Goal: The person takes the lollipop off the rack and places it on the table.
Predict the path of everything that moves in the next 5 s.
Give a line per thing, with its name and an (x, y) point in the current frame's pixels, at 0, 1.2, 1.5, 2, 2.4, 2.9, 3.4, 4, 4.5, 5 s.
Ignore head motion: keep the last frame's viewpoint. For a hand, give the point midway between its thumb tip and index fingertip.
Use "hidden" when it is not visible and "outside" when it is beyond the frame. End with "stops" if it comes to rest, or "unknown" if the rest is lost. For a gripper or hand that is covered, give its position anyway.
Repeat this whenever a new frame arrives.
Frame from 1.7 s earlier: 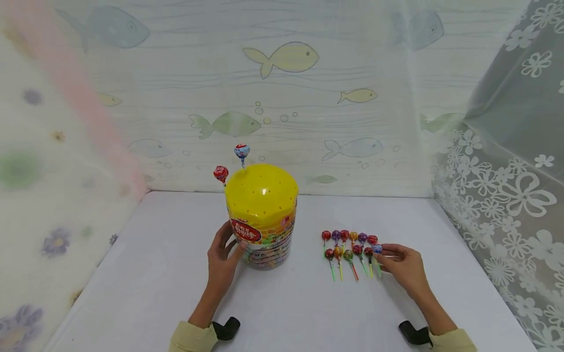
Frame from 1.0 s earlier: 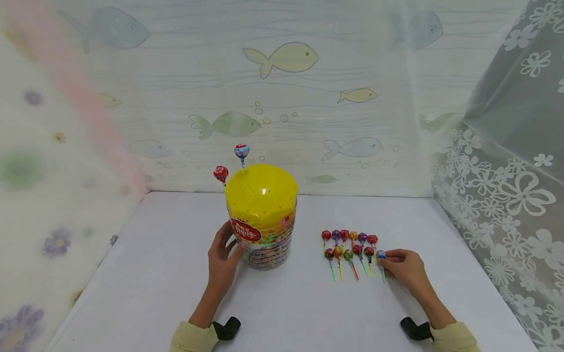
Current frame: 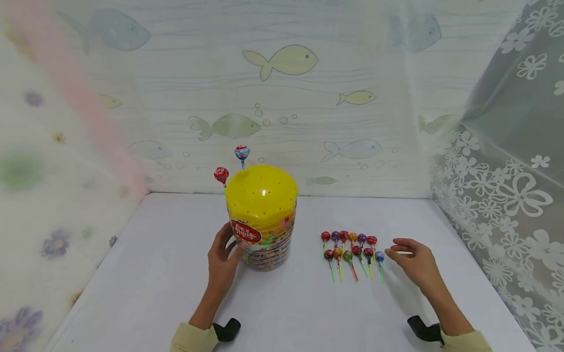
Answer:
red lollipop with yellow stick: (221, 176) (221, 176) (221, 176) (220, 176) (218, 177) (211, 171) (226, 176) (274, 203) (315, 225) (361, 233)
right hand: (386, 245) (250, 194) (224, 185) (216, 180) (214, 180) (209, 174) (224, 180) (272, 207) (311, 227) (356, 237)

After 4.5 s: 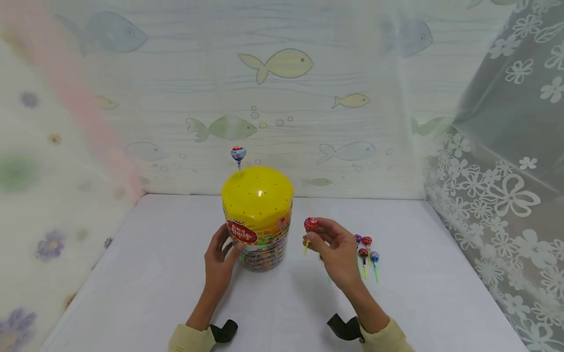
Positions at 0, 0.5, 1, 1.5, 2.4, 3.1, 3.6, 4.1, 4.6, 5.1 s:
red lollipop with yellow stick: (311, 225) (356, 234) (384, 234) (382, 242) stops
right hand: (307, 228) (351, 237) (381, 235) (380, 244) (381, 245) (369, 217) (304, 171) (253, 166) (238, 170) (235, 165)

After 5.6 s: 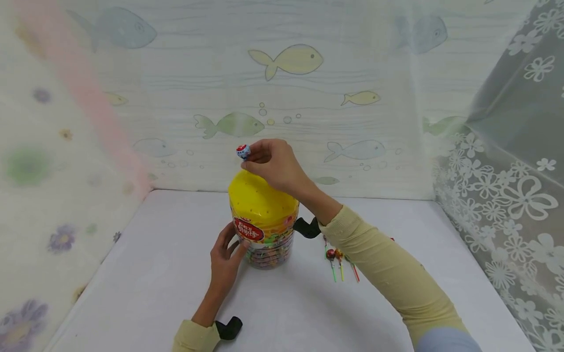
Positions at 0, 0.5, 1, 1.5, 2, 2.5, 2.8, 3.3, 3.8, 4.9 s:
blue and red lollipop with yellow stick: (243, 152) (242, 146) (252, 134) (268, 143) (301, 166) (326, 200) (338, 218) (363, 229) (381, 240) (389, 257)
right hand: (242, 161) (240, 155) (248, 143) (266, 150) (294, 173) (321, 206) (333, 224) (358, 235) (377, 246) (387, 262)

